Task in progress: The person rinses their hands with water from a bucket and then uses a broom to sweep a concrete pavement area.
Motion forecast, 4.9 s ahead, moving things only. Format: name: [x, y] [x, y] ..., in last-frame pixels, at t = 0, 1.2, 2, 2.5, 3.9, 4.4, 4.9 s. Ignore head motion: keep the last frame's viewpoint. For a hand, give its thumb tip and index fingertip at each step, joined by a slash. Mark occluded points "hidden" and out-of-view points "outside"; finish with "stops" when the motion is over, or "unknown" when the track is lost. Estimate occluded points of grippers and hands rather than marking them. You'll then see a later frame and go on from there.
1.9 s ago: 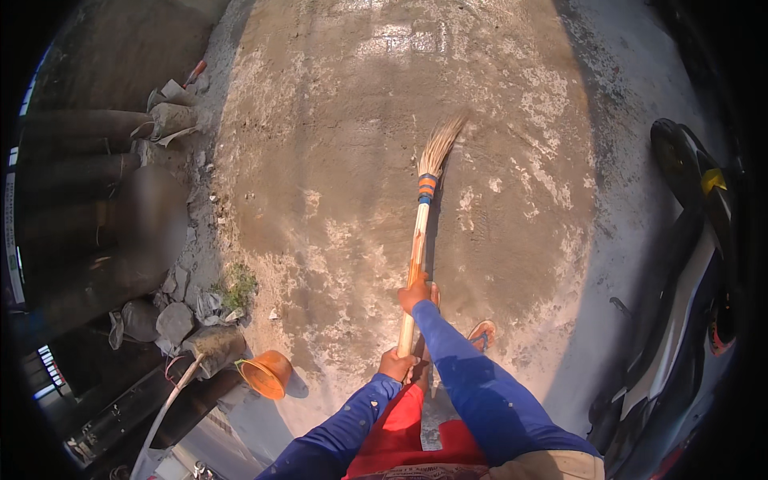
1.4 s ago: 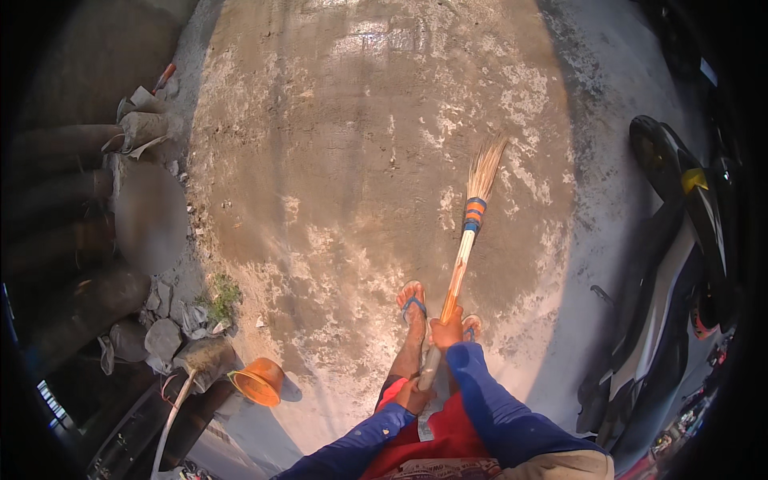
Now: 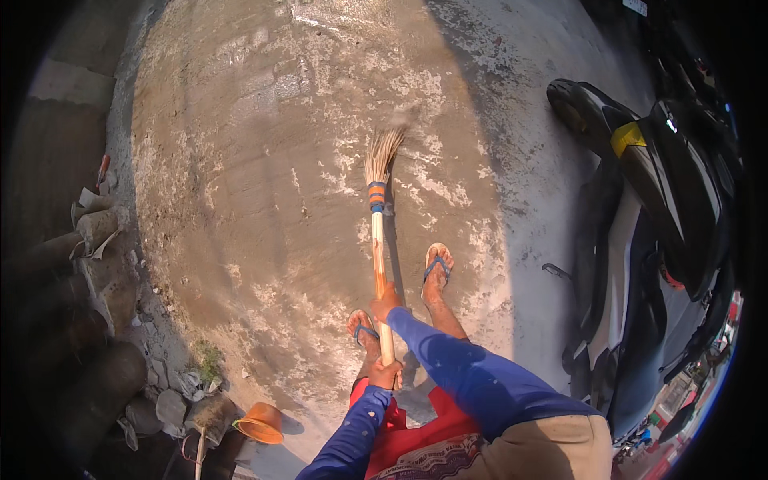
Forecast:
wooden-handled stick broom: [378, 242] [487, 153] [542, 54] [446, 51] [411, 15] [396, 10] [419, 23]
left hand: [404, 363]/[402, 362] [408, 328]/[392, 327] [460, 206]/[424, 188] [451, 186]/[414, 175] [465, 163]/[430, 159] [476, 161]/[438, 165] [447, 98]/[435, 104]
right hand: [373, 303]/[388, 288] [465, 195]/[477, 188] [539, 72]/[548, 73] [482, 92]/[485, 85] [422, 41]/[428, 37] [399, 34]/[408, 29] [412, 56]/[421, 53]

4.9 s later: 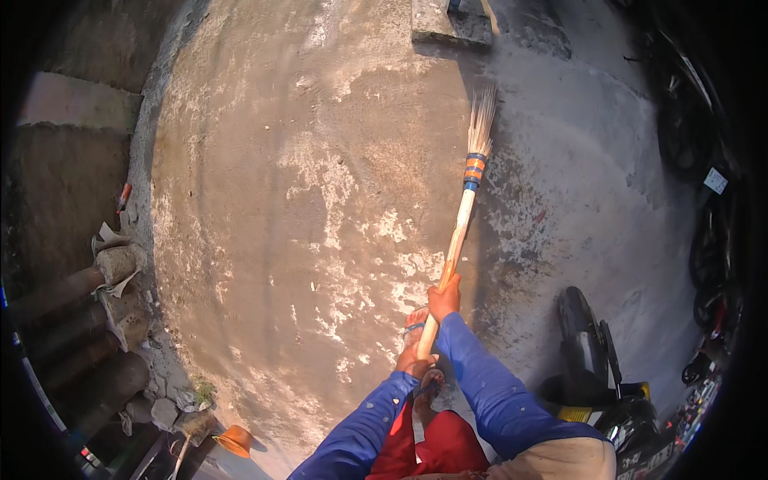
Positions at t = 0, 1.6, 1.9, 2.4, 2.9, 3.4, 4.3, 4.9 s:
wooden-handled stick broom: [462, 223] [354, 277] [243, 250] [219, 267] [227, 290] [279, 316] [266, 350] [223, 342]
left hand: [435, 355]/[427, 342] [337, 384]/[335, 381] [292, 359]/[290, 358] [265, 359]/[262, 360] [269, 375]/[268, 376] [310, 422]/[312, 414] [256, 434]/[256, 430] [227, 427]/[226, 424]
right hand: [429, 287]/[444, 273] [333, 323]/[349, 313] [258, 300]/[273, 285] [236, 305]/[246, 289] [240, 328]/[246, 321] [287, 358]/[295, 352] [252, 386]/[260, 382] [216, 381]/[222, 376]

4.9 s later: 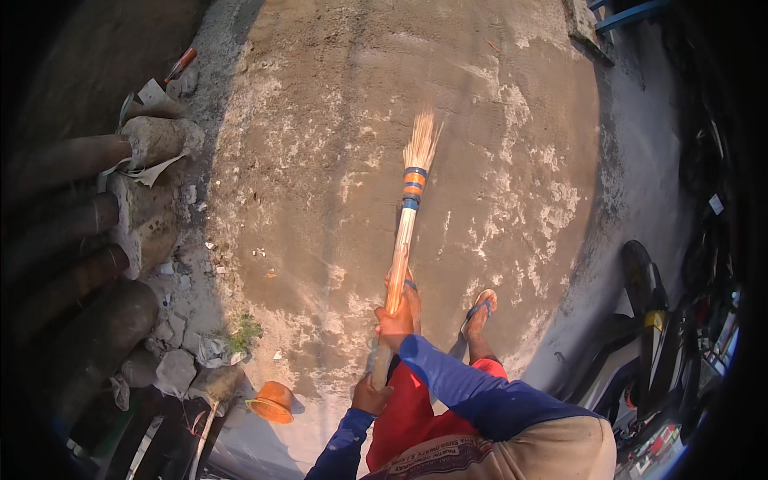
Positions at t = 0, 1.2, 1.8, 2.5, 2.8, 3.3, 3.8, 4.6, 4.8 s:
wooden-handled stick broom: [402, 244] [353, 139] [427, 82] [439, 26] [560, 72] [450, 10] outside [427, 33] outside
left hand: [388, 384]/[381, 379] [397, 306]/[387, 299] [465, 199]/[457, 198] [499, 132]/[489, 130] [536, 135]/[531, 134] [491, 90]/[484, 90] [455, 47]/[449, 51] [443, 83]/[431, 87] [428, 21]/[418, 25]
right hand: [376, 309]/[384, 300] [354, 215]/[365, 204] [417, 132]/[424, 130] [447, 73]/[451, 72] [530, 91]/[538, 97] [453, 47]/[463, 47] [391, 25]/[399, 25] [396, 68]/[406, 73] [338, 11]/[344, 16]

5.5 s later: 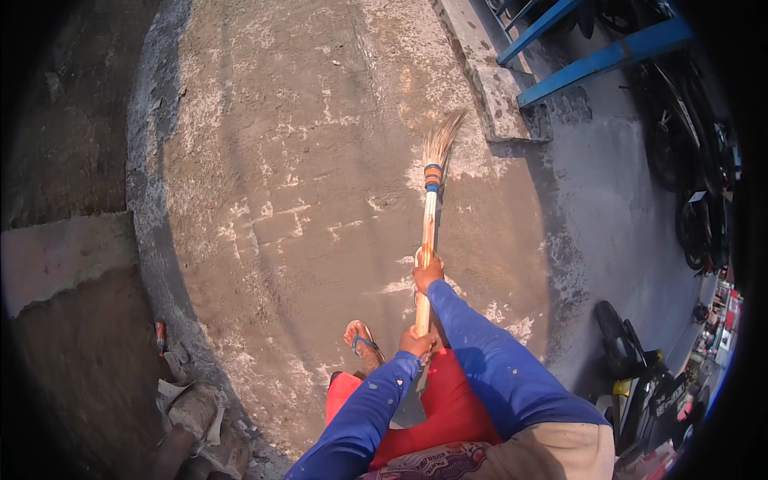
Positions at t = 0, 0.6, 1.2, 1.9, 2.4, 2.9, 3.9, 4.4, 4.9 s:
wooden-handled stick broom: [430, 221] [370, 224] [386, 179] [348, 162] [335, 137] [349, 108] [367, 94] [349, 113] [294, 113]
left hand: [439, 338]/[434, 335] [419, 377]/[411, 377] [306, 282]/[300, 276] [251, 334]/[233, 313] [260, 333]/[246, 309] [262, 324]/[244, 307] [419, 182]/[416, 184] [432, 216]/[427, 219] [383, 195]/[380, 197]
right hand: [415, 271]/[425, 267] [373, 293]/[383, 290] [345, 211]/[359, 217] [342, 207]/[356, 201] [335, 178]/[347, 168] [343, 137]/[353, 134] [367, 113]/[374, 128] [367, 135]/[371, 150] [310, 146]/[319, 151]

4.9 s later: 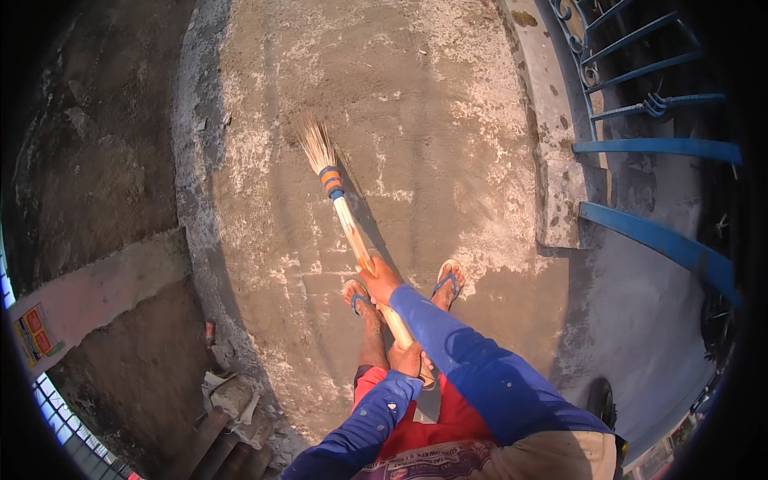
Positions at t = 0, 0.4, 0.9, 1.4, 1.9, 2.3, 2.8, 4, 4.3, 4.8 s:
wooden-handled stick broom: [352, 230] [354, 215] [310, 232] [279, 260] [280, 275] [282, 280] [230, 334] [266, 359] [218, 343] [206, 329]
left hand: [419, 345]/[417, 344] [409, 321]/[406, 320] [353, 322]/[353, 323] [320, 346]/[320, 346] [309, 363]/[310, 363] [316, 390]/[317, 389] [299, 391]/[302, 391] [288, 427]/[289, 426] [267, 414]/[268, 411] [247, 383]/[248, 383]
right hand: [366, 273]/[375, 269] [359, 247]/[370, 245] [316, 262]/[328, 254] [292, 288]/[304, 282] [287, 303]/[299, 295] [292, 322]/[304, 317] [256, 356]/[262, 349] [280, 385]/[285, 376] [241, 377]/[244, 369] [228, 352]/[234, 343]

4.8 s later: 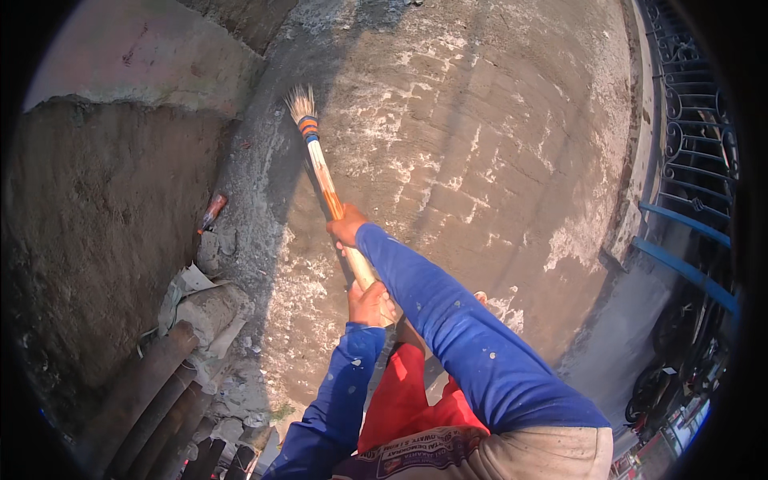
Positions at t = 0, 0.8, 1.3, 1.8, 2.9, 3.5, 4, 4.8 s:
wooden-handled stick broom: [325, 180] [426, 183] [417, 167] [395, 149] [536, 158] [376, 106] [332, 105] [514, 137]
left hand: [386, 290]/[383, 290] [430, 334]/[426, 329] [464, 299]/[458, 301] [441, 254]/[438, 256] [527, 275]/[517, 272] [407, 209]/[402, 214] [377, 218]/[371, 221] [470, 197]/[463, 197]
right hand: [336, 232]/[345, 223] [409, 253]/[419, 246] [415, 231]/[427, 217] [390, 200]/[400, 193] [508, 203]/[516, 202] [359, 153]/[369, 148] [332, 166]/[343, 159] [478, 159]/[480, 163]

